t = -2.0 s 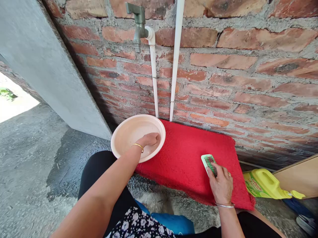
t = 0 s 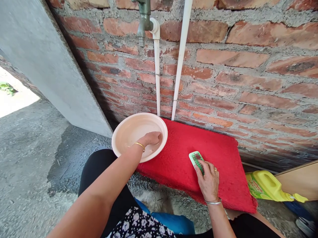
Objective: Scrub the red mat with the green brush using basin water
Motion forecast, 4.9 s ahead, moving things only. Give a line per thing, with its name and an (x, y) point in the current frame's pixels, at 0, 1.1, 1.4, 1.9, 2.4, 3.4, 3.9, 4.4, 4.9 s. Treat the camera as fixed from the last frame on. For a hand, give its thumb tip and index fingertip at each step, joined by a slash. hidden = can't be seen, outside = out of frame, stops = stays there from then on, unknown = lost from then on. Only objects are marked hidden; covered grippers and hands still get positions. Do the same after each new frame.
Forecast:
green and white scrub brush: (197, 162) (197, 162) (197, 162) (213, 164) (179, 166) (237, 175) (180, 160) (205, 164) (223, 162)
right hand: (196, 167)/(198, 161) (196, 166)/(198, 161) (196, 166)/(198, 160) (211, 167)/(216, 163) (181, 171)/(178, 164) (233, 172)/(239, 171) (181, 164)/(180, 158) (205, 167)/(207, 163) (220, 162)/(224, 160)

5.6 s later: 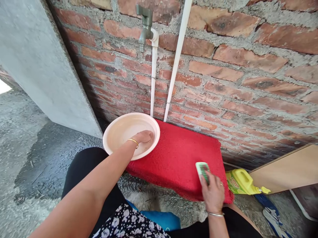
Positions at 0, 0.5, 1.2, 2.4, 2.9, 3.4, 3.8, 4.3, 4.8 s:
green and white scrub brush: (203, 173) (185, 173) (163, 169) (198, 170) (197, 169) (196, 169) (163, 153) (218, 160) (172, 144)
right hand: (201, 177)/(205, 172) (184, 179)/(186, 172) (163, 176)/(163, 169) (195, 173)/(201, 168) (196, 171)/(200, 168) (196, 171)/(199, 167) (164, 156)/(164, 152) (217, 157)/(220, 158) (172, 148)/(172, 143)

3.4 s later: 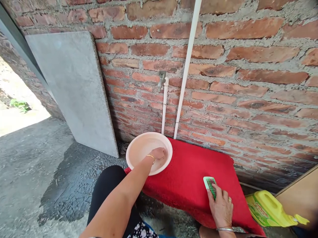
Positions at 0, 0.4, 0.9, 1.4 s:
green and white scrub brush: (211, 187) (176, 170) (232, 177) (184, 160)
right hand: (210, 189)/(214, 185) (177, 173)/(177, 169) (231, 174)/(234, 175) (185, 165)/(183, 160)

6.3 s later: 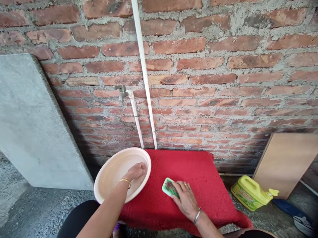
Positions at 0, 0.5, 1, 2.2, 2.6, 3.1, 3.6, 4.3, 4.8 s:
green and white scrub brush: (171, 188) (192, 174) (195, 171) (181, 173) (189, 169) (174, 175) (192, 169) (184, 171) (188, 170)
right hand: (174, 194)/(172, 182) (193, 176)/(196, 170) (196, 174)/(198, 168) (182, 176)/(183, 169) (189, 172)/(191, 167) (176, 178)/(177, 170) (192, 171)/(196, 166) (184, 174)/(186, 168) (188, 173)/(190, 168)

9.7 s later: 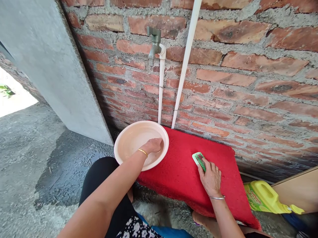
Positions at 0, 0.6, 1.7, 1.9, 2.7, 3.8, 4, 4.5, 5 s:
green and white scrub brush: (200, 162) (200, 162) (200, 162) (200, 162) (200, 162) (200, 162) (200, 162) (216, 165) (195, 163)
right hand: (200, 165)/(203, 160) (200, 165)/(203, 160) (200, 165)/(204, 160) (200, 165)/(204, 159) (200, 165)/(204, 160) (200, 165)/(204, 160) (200, 166)/(204, 160) (213, 166)/(219, 163) (195, 167)/(198, 162)

